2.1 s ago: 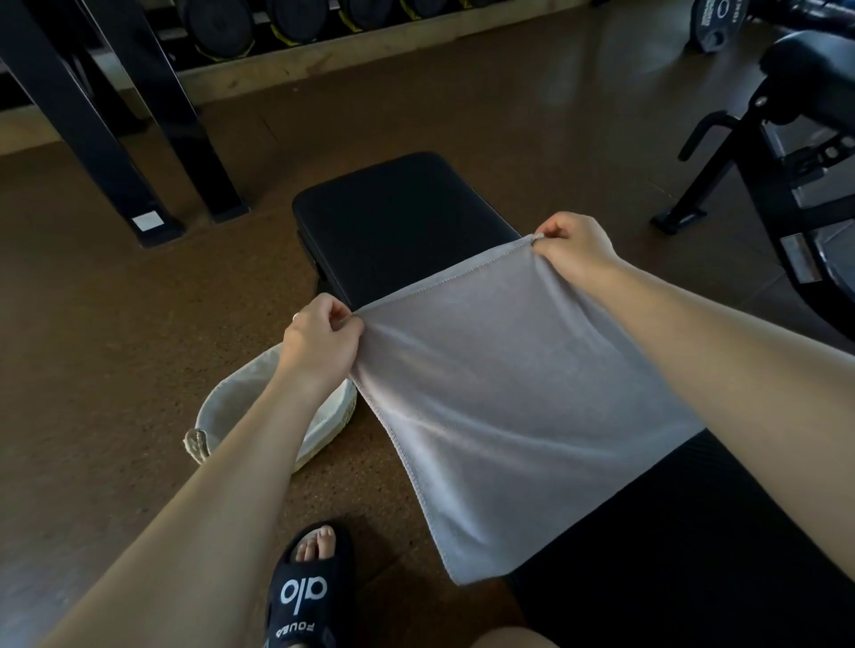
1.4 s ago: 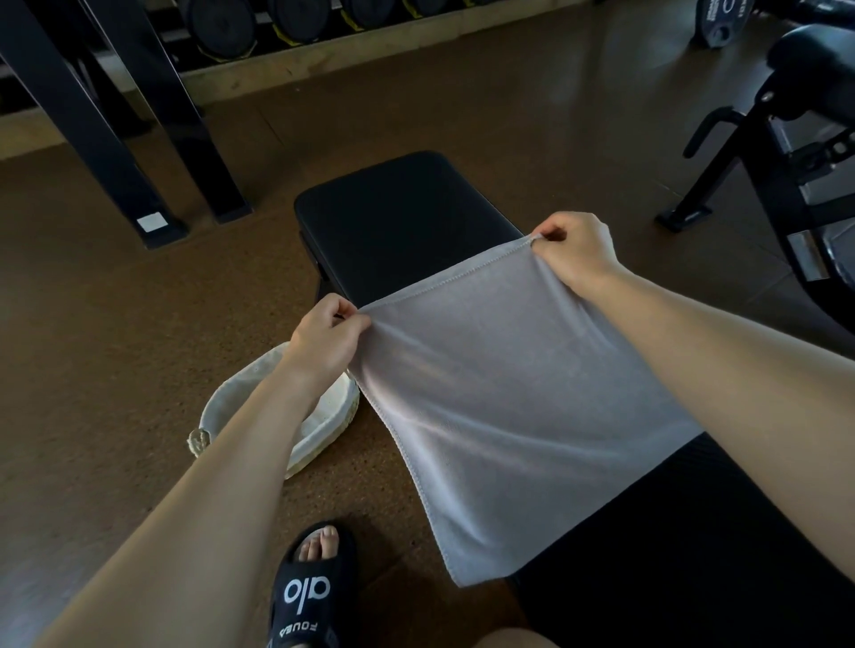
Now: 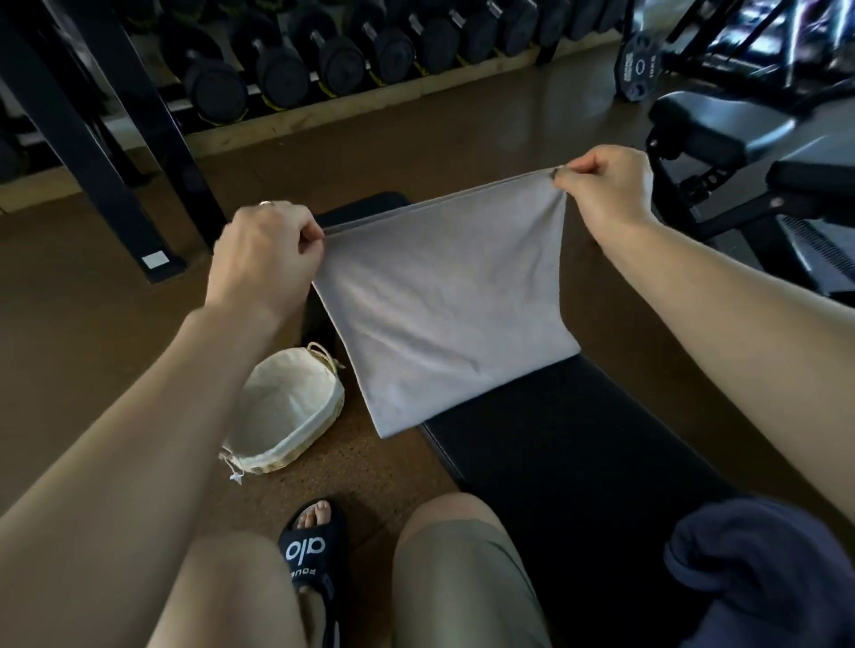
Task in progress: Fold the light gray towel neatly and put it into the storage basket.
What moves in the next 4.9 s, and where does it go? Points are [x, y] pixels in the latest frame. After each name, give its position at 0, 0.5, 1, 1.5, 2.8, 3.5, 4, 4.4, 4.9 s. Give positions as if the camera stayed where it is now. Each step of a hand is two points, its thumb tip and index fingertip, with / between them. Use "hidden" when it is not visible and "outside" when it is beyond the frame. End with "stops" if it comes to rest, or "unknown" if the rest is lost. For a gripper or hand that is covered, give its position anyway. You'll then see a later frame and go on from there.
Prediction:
light gray towel: [448, 294] [438, 228] [425, 264] [419, 270] [417, 244] [440, 326] [459, 354] [470, 351] [477, 345]
left hand: [313, 234]/[318, 235] [273, 168]/[270, 173] [257, 181]/[269, 177] [253, 189]/[272, 186] [258, 154]/[268, 152] [337, 379]/[339, 384] [386, 435]/[386, 441] [411, 386]/[415, 379] [375, 365]/[400, 347]
right hand: [557, 173]/[559, 176] [620, 114]/[626, 101] [600, 137]/[572, 143] [597, 160]/[577, 161] [580, 132]/[569, 139] [580, 358]/[579, 362] [596, 409]/[590, 390] [396, 412]/[402, 380] [453, 386]/[457, 394]

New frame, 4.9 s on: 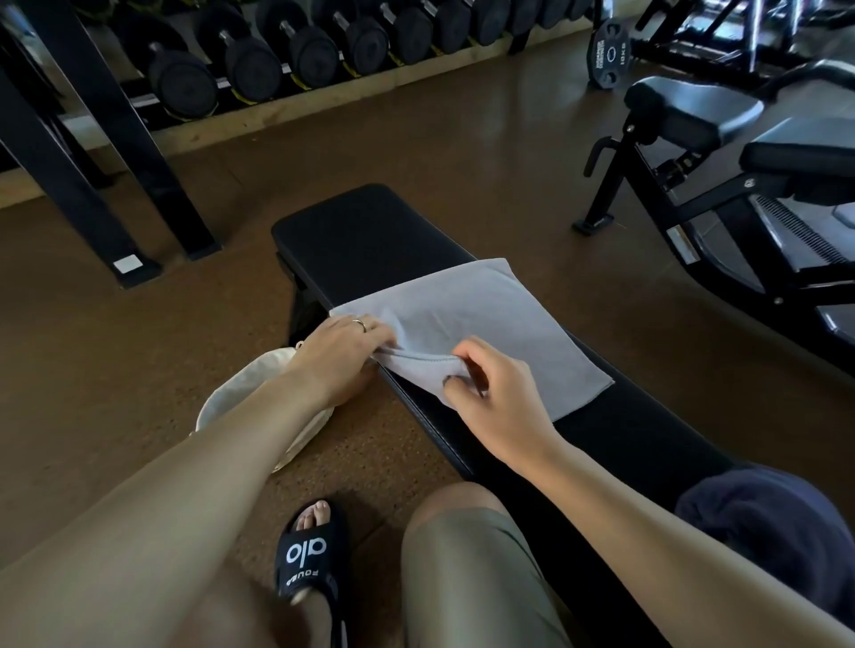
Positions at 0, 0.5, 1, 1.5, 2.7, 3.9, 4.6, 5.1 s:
light gray towel: [474, 334] [463, 354] [469, 375] [472, 352] [471, 359] [467, 353] [473, 349] [473, 348]
left hand: [371, 361]/[395, 341] [333, 345]/[338, 353] [371, 305]/[377, 312] [417, 262]/[418, 268] [421, 275]/[422, 277] [397, 326]/[396, 294] [530, 438]/[513, 394] [586, 431]/[533, 379]
right hand: [454, 376]/[460, 383] [507, 382]/[511, 390] [572, 385]/[566, 387] [589, 346]/[580, 348] [585, 349]/[576, 361] [516, 372]/[537, 335] [560, 358]/[572, 345] [566, 352]/[562, 340]

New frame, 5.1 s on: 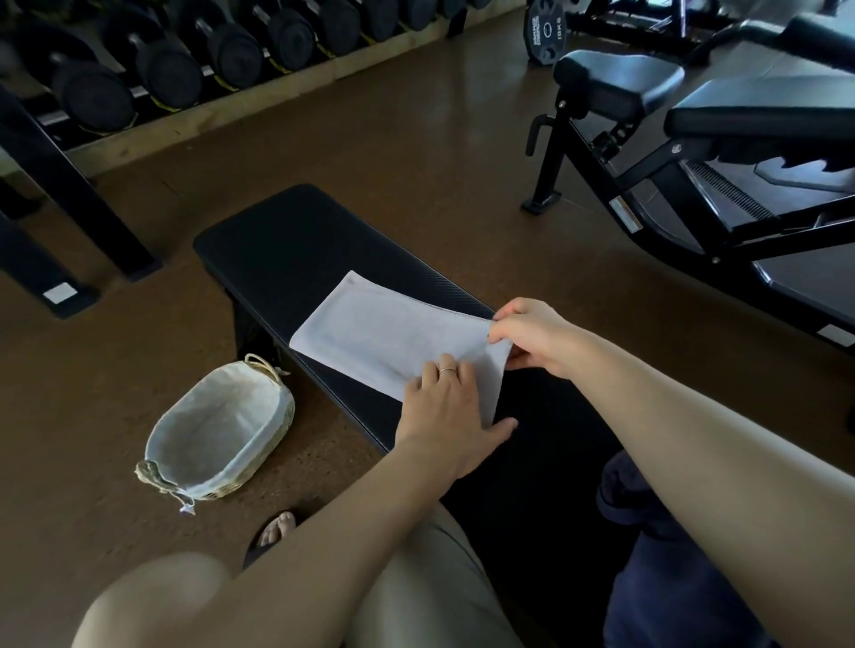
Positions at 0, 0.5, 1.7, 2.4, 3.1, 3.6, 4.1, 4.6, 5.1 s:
light gray towel: [401, 343] [423, 351] [415, 345] [415, 346] [415, 342] stops
left hand: [514, 414]/[464, 367] [439, 450]/[436, 417] [388, 377]/[404, 359] [408, 387]/[406, 391] [399, 368]/[398, 373] [399, 372]/[402, 375] [390, 366]/[399, 371] [384, 387]/[406, 358] [418, 418]/[408, 385]
right hand: [494, 337]/[490, 326] [502, 404]/[486, 386] [477, 352]/[483, 374] [481, 376]/[468, 335] [467, 358]/[471, 346] [468, 356]/[458, 352] [473, 347]/[469, 351] [468, 367]/[466, 348] [464, 386]/[449, 363]

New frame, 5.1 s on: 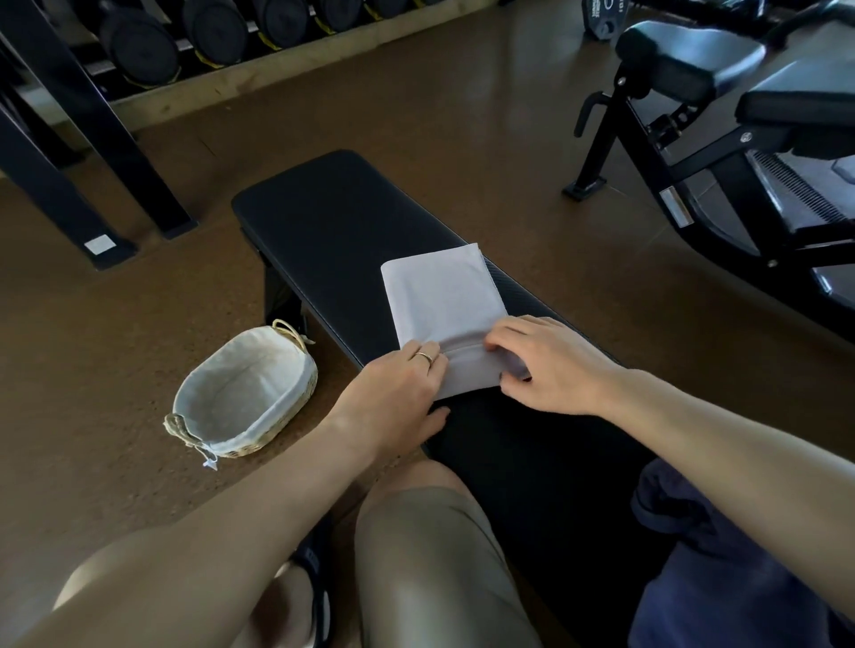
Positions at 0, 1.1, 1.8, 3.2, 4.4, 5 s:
light gray towel: [448, 318] [440, 299] [440, 291] [429, 289] [202, 348] [270, 363]
left hand: [449, 400]/[441, 365] [400, 297]/[398, 305] [427, 324]/[424, 317] [390, 266]/[384, 281] [184, 316]/[174, 323] [257, 339]/[243, 345]
right hand: [498, 371]/[484, 346] [481, 289]/[500, 311] [485, 315]/[468, 297] [454, 276]/[464, 267] [232, 371]/[241, 343] [281, 363]/[281, 346]

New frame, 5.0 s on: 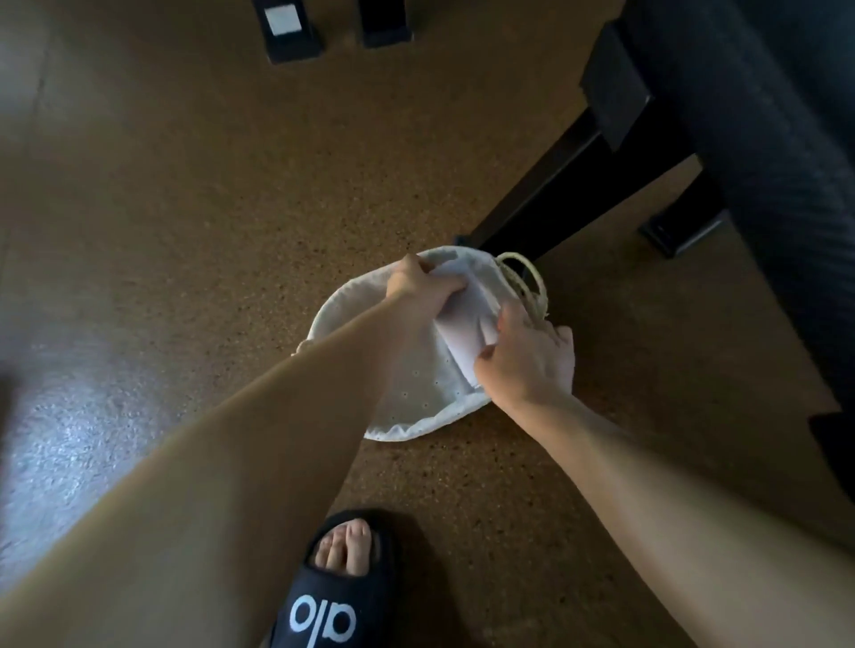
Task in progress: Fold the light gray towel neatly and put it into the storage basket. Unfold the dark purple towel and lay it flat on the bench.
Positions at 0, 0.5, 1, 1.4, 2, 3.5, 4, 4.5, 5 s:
light gray towel: [466, 321] [465, 312] [468, 305] [469, 307] [487, 352] stops
left hand: [463, 272]/[432, 266] [460, 286]/[437, 284] [450, 338]/[456, 313] [436, 349]/[454, 307] unknown
right hand: [494, 339]/[502, 305] [476, 347]/[487, 317] [463, 363]/[457, 311] [453, 363]/[460, 321] unknown

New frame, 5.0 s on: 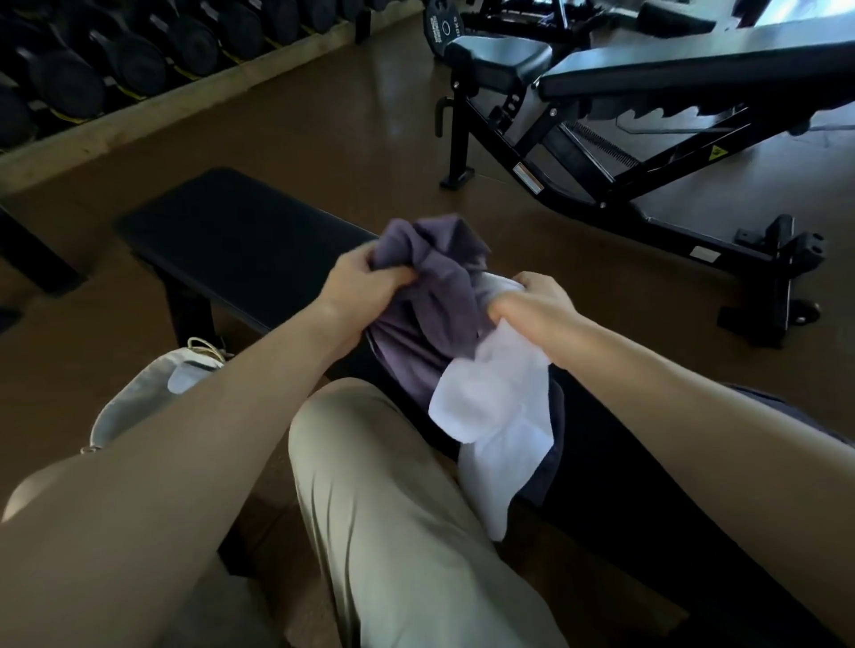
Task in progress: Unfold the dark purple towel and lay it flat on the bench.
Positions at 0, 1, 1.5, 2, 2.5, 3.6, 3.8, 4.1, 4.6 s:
dark purple towel: [430, 307] [389, 295] [369, 296] [360, 311] [352, 304] [292, 266] [266, 272] [291, 271] [340, 183]
white towel: [497, 401] [579, 424] [576, 433] stops
left hand: [418, 274]/[415, 261] [344, 206]/[378, 217] [294, 188]/[339, 212] [326, 243]/[342, 257] [325, 281]/[281, 261] [273, 220]/[253, 219] [233, 235]/[214, 234] [174, 232]/[176, 233] [201, 100]/[204, 97]
right hand: [496, 309]/[501, 304] [513, 366]/[517, 357] [369, 272]/[369, 248] [370, 221]/[365, 224] [335, 155]/[315, 152] [329, 253]/[334, 247] [349, 240]/[356, 235] [333, 247]/[354, 262] [428, 111]/[436, 141]

